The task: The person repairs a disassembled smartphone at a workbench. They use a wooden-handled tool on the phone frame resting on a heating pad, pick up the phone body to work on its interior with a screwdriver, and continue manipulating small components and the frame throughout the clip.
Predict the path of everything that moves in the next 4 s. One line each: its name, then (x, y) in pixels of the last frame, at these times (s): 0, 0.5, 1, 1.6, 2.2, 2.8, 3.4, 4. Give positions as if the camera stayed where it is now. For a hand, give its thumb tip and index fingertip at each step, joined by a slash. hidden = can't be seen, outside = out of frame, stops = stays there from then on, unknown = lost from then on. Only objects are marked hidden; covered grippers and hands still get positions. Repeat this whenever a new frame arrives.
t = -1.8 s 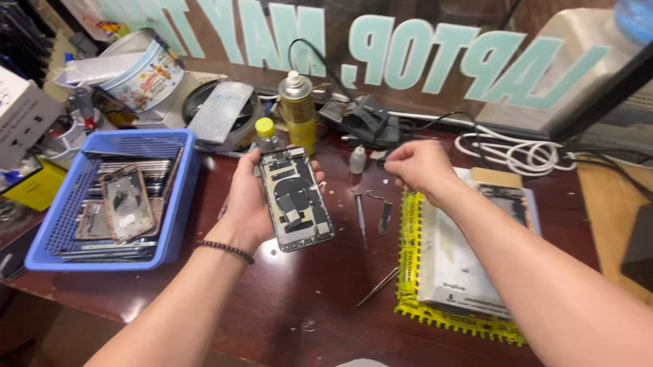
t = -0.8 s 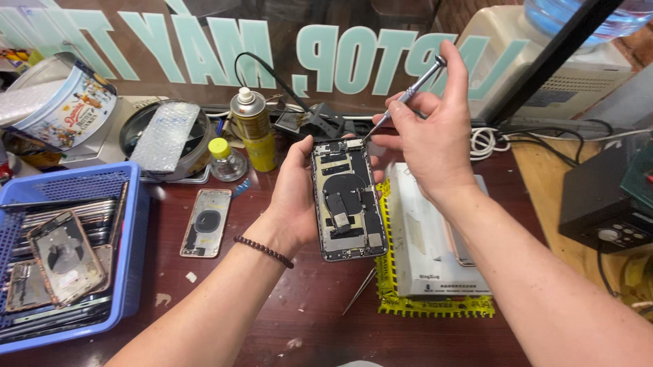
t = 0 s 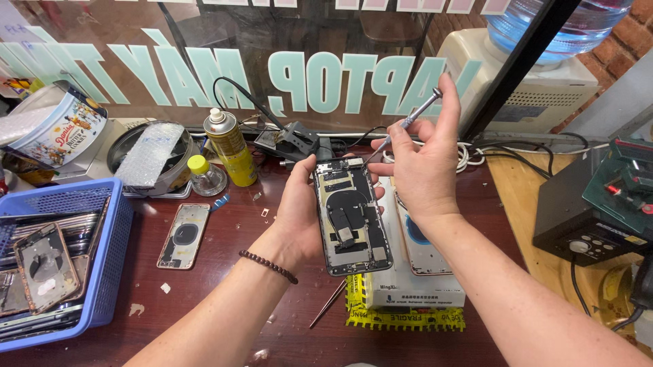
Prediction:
opened phone body with black internals: (352, 216) (353, 222) (348, 223) (345, 228) (345, 228) (351, 227) (355, 227) (362, 224)
silver precision screwdriver: (408, 120) (387, 135) (378, 143) (375, 149) (373, 146) (401, 143) (387, 144) (393, 133)
left hand: (315, 156)/(361, 159) (319, 162)/(363, 168) (316, 165)/(354, 170) (319, 171)/(354, 182) (317, 172)/(355, 183) (320, 171)/(365, 183) (324, 169)/(368, 185) (331, 166)/(375, 182)
right hand: (392, 128)/(442, 78) (369, 152)/(392, 100) (368, 142)/(380, 101) (362, 154)/(375, 112) (373, 147)/(378, 105) (407, 143)/(421, 107) (380, 146)/(392, 104) (383, 138)/(397, 95)

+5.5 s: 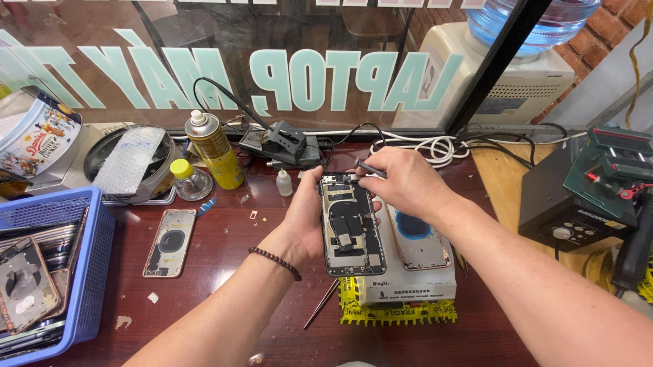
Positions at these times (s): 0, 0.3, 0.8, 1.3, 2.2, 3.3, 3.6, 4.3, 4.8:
opened phone body with black internals: (351, 223) (354, 225) (355, 224) (354, 224) (356, 225) (250, 250) (214, 263) (230, 261) (222, 254)
silver precision screwdriver: (373, 170) (381, 165) (388, 163) (387, 166) (391, 162) (370, 175) (347, 180) (357, 177) (369, 175)
tiny metal phone bracket: hidden hidden hidden hidden hidden (339, 175) (315, 182) (325, 176) (335, 169)
left hand: (321, 166)/(365, 173) (325, 168)/(371, 182) (325, 168)/(374, 181) (324, 167)/(370, 180) (324, 169)/(371, 180) (242, 203)/(283, 211) (203, 227)/(228, 235) (229, 230)/(230, 234) (227, 237)/(210, 228)
right hand: (363, 183)/(363, 173) (365, 182)/(365, 181) (369, 176)/(367, 176) (368, 179)/(365, 178) (371, 172)/(368, 172) (349, 182)/(349, 178) (324, 188)/(324, 184) (333, 180)/(335, 177) (343, 176)/(345, 171)

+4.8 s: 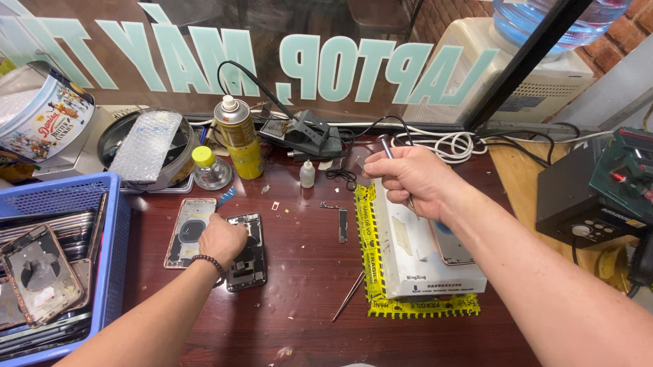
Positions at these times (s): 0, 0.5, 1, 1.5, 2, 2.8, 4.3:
silver precision screwdriver: (395, 168) (472, 139) (462, 161) (459, 168) (452, 173) (475, 160) (457, 166)
tiny metal phone bracket: (360, 161) (437, 138) (430, 165) (432, 178) (424, 181) hidden hidden
left hand: (236, 228)/(218, 219) (293, 192)/(290, 188) (406, 168)/(407, 163) (427, 178)/(430, 173) (418, 184)/(418, 180) (407, 184)/(407, 184) (408, 186)/(407, 186)
right hand: (369, 169)/(370, 164) (447, 141)/(446, 140) (439, 167)/(441, 166) (438, 180)/(438, 176) (429, 180)/(428, 178) (486, 141)/(470, 153) (452, 159)/(462, 147)

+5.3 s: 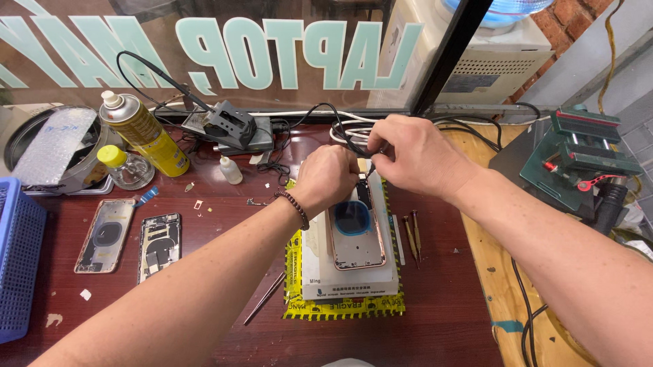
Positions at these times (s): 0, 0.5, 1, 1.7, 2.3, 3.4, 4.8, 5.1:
silver precision screwdriver: (374, 163) (370, 166) (370, 167) (367, 169) (371, 166) (371, 161) (388, 153) (390, 153)
left hand: (351, 176)/(354, 175) (355, 177)/(353, 178) (354, 192)/(346, 191) (358, 198)/(349, 184) (359, 201)/(351, 184) (357, 203)/(353, 187) (352, 177)/(355, 174) (348, 177)/(353, 178)
right hand: (371, 155)/(375, 147) (370, 155)/(374, 145) (369, 153)/(371, 144) (366, 151)/(365, 140) (368, 154)/(366, 142) (368, 157)/(368, 140) (388, 147)/(388, 137) (392, 147)/(393, 137)

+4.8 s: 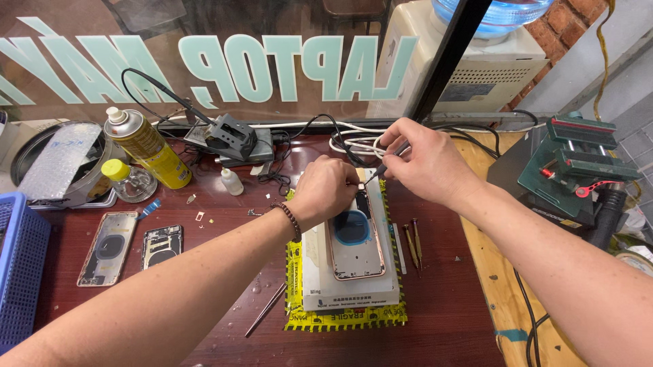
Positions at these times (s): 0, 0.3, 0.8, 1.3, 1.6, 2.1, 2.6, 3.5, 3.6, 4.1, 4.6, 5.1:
silver precision screwdriver: (387, 162) (390, 162) (390, 164) (391, 165) (391, 165) (390, 168) (386, 171) (369, 170) stops
right hand: (386, 156)/(387, 147) (391, 156)/(391, 147) (390, 157)/(390, 146) (392, 159)/(391, 147) (392, 158)/(391, 147) (390, 161)/(388, 148) (387, 162)/(386, 150) (364, 167)/(369, 150) (370, 164)/(365, 149) stops

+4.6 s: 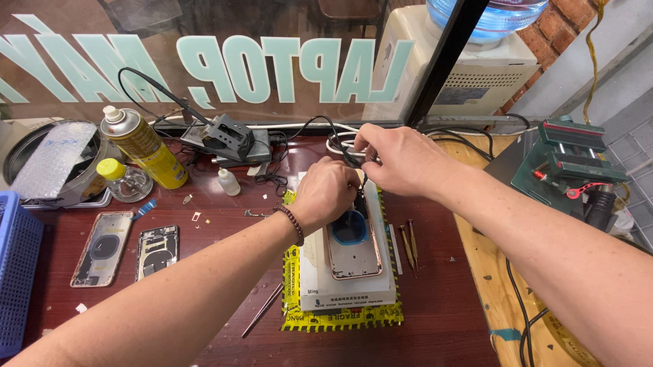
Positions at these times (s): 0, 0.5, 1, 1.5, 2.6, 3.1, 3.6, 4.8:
silver precision screwdriver: (367, 171) (367, 172) (392, 154) (402, 146) (216, 280) (230, 280) stops
brass-colored screwdriver with purple cap: (413, 243) (413, 243) (413, 243) (413, 243) (418, 244) (419, 249) (420, 246) (393, 148)
left hand: (349, 189)/(355, 187) (348, 186)/(356, 187) (348, 187)/(354, 169) (347, 176)/(346, 158) (219, 245)/(204, 246) (263, 184)/(260, 187) (278, 181)/(279, 185) (316, 169)/(317, 161)
right hand: (367, 162)/(364, 149) (367, 164)/(365, 150) (392, 146)/(395, 134) (414, 136)/(416, 132) (412, 237)/(416, 234) (405, 234)/(405, 230) (415, 238)/(421, 235) (391, 145)/(407, 125)

